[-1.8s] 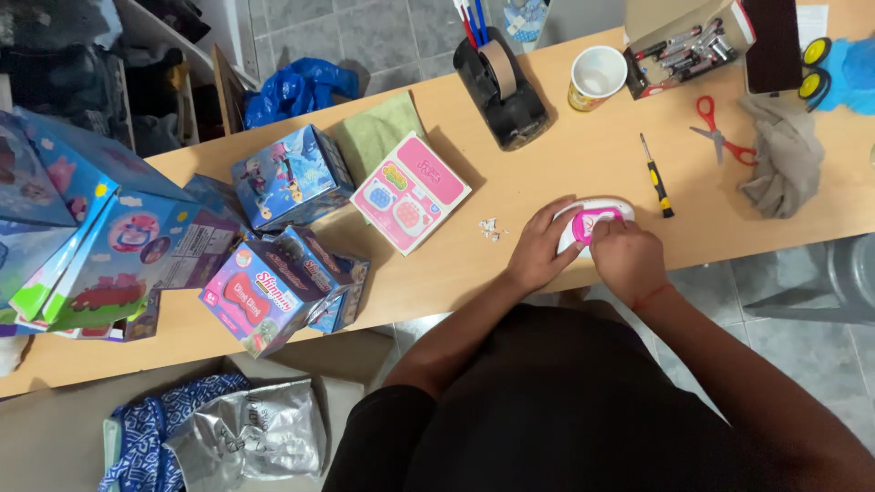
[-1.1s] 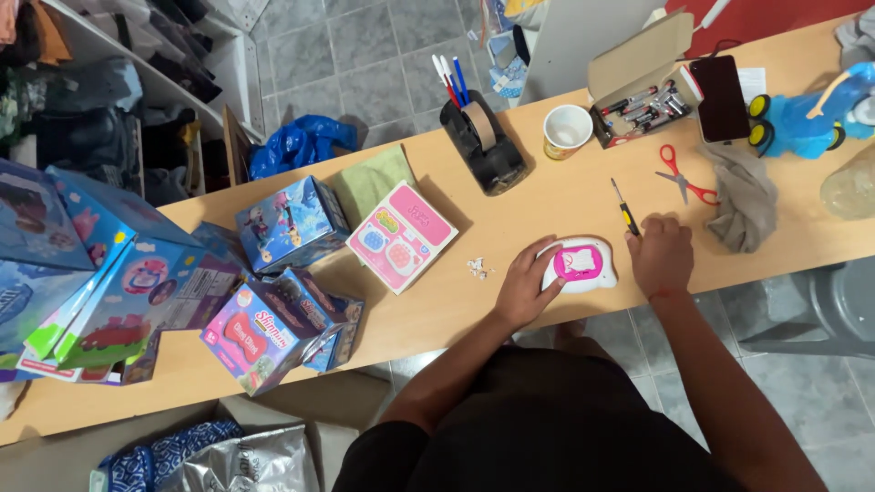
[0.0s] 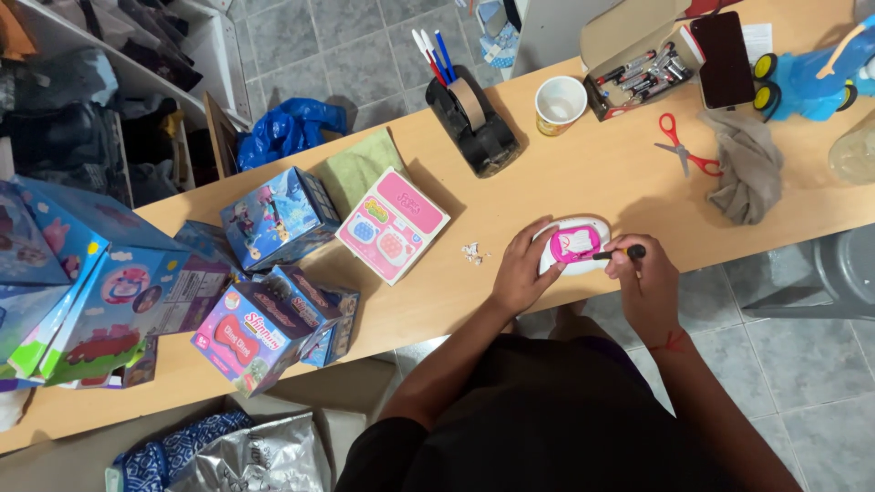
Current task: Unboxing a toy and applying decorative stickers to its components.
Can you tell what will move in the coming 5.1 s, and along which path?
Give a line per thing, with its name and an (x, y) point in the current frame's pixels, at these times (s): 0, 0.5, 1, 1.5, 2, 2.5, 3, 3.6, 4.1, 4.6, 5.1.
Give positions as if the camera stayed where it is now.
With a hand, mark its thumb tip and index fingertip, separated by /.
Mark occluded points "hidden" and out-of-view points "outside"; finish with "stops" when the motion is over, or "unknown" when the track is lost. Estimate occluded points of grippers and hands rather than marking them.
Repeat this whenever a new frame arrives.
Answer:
yellow and black screwdriver: (612, 254) (608, 252) (608, 250) (610, 245) (614, 240) (595, 256) hidden hidden (591, 259) hidden hidden
right hand: (622, 249)/(620, 248) (619, 246)/(619, 245) (618, 244)/(619, 244) (621, 239)/(621, 238) (628, 222)/(632, 227) (602, 268)/(600, 249) (599, 265)/(599, 251) (600, 270)/(586, 247) (596, 265)/(607, 263) (608, 262)/(595, 251) (606, 255)/(602, 262)

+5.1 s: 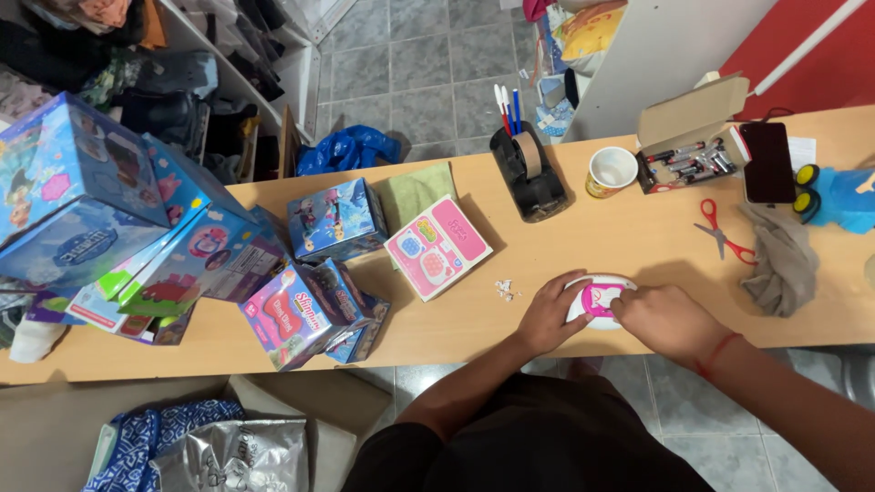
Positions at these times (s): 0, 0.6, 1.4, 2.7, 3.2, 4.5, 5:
white and pink handheld toy: (603, 301) (605, 300) (602, 301) (607, 299) (611, 302) (633, 285) (635, 285)
left hand: (592, 315)/(591, 280) (594, 315)/(594, 278) (595, 315)/(595, 278) (600, 314)/(601, 277) (614, 309)/(610, 274) (625, 309)/(610, 274) (622, 311)/(599, 271)
right hand: (636, 314)/(631, 320) (632, 311)/(625, 314) (622, 303)/(620, 312) (618, 304)/(617, 308) (607, 303)/(606, 302) (580, 305)/(576, 298) (578, 305)/(573, 295)

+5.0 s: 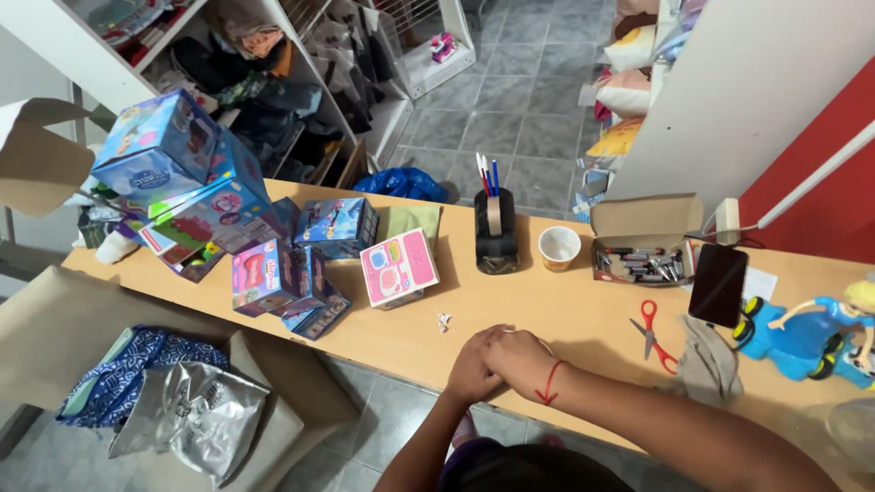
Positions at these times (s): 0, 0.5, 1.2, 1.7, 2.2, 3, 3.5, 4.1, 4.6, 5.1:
white and pink handheld toy: (533, 352) (534, 353) (538, 354) (494, 364) (499, 358) (505, 356) (505, 355) (508, 357) stops
left hand: (514, 371)/(511, 331) (519, 374)/(520, 340) (506, 374)/(511, 350) (504, 375)/(512, 337) (499, 380)/(511, 339) (497, 380)/(507, 336) (494, 378)/(505, 335) (497, 381)/(509, 338) (502, 381)/(514, 346) (499, 378)/(513, 345)
right hand: (493, 359)/(493, 350) (506, 346)/(504, 331) (509, 349)/(504, 332) (506, 367)/(496, 348) (513, 363)/(511, 364) (516, 363)/(520, 368) (529, 403)/(533, 384) (525, 373)/(528, 381) (514, 380)/(514, 391) (517, 386)/(517, 395)

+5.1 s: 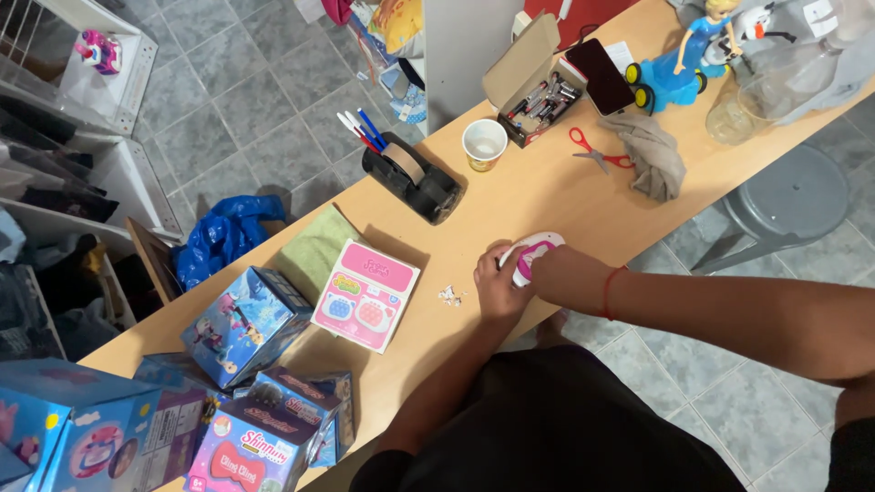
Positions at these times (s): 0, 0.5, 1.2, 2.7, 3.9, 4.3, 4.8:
right hand: (550, 274)/(557, 279) (543, 271)/(547, 279) (564, 271)/(567, 266) (567, 281)/(565, 275) (573, 269)/(571, 272) (559, 272)/(549, 272) (566, 274)/(540, 271)

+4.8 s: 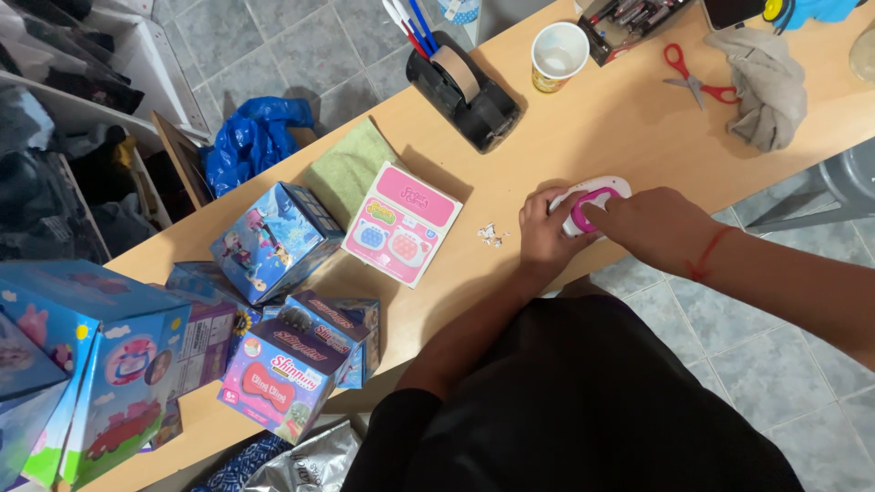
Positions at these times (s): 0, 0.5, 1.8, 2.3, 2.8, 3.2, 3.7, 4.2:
right hand: (636, 231)/(604, 224) (625, 231)/(614, 223) (621, 239)/(608, 225) (615, 233)/(607, 233) (619, 232)/(607, 227) (621, 237)/(603, 229) (629, 226)/(609, 220) (630, 226)/(619, 228)

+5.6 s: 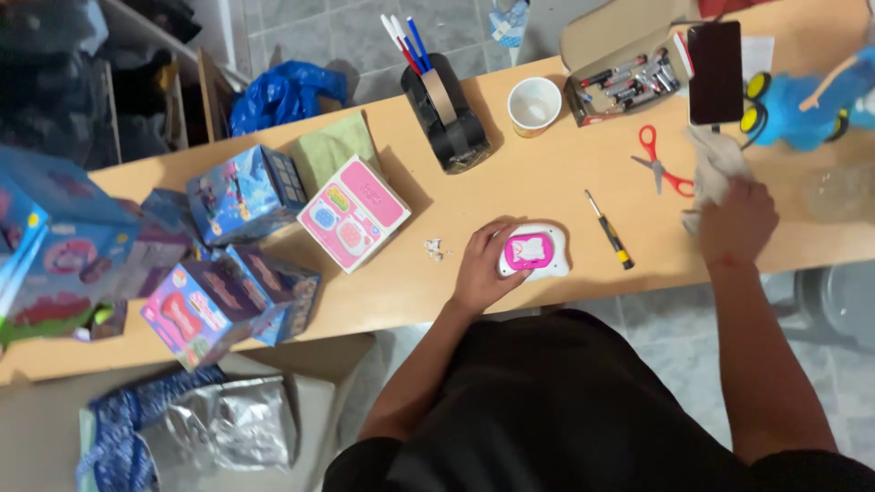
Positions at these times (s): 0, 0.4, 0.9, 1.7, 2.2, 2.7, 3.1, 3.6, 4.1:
white and pink handheld toy: (532, 251) (531, 256) (531, 257) (520, 254) (519, 264) (523, 252) (505, 251) (495, 238) (498, 238)
beige cloth: (716, 175) (656, 251) (546, 271) (520, 267) (493, 277) (588, 237) (587, 264) (500, 264) (504, 253)
left hand: (531, 269)/(515, 225) (546, 280)/(508, 233) (551, 273)/(521, 237) (545, 268)/(516, 237) (542, 265)/(512, 244) (538, 268)/(508, 236) (483, 253)/(481, 214) (529, 263)/(484, 225) (527, 259)/(492, 213)
right hand: (715, 202)/(729, 189) (656, 244)/(653, 227) (549, 276)/(544, 265) (525, 267)/(530, 262) (500, 270)/(506, 265) (599, 175)/(598, 178) (610, 238)/(588, 227) (513, 262)/(509, 238) (525, 259)/(513, 249)

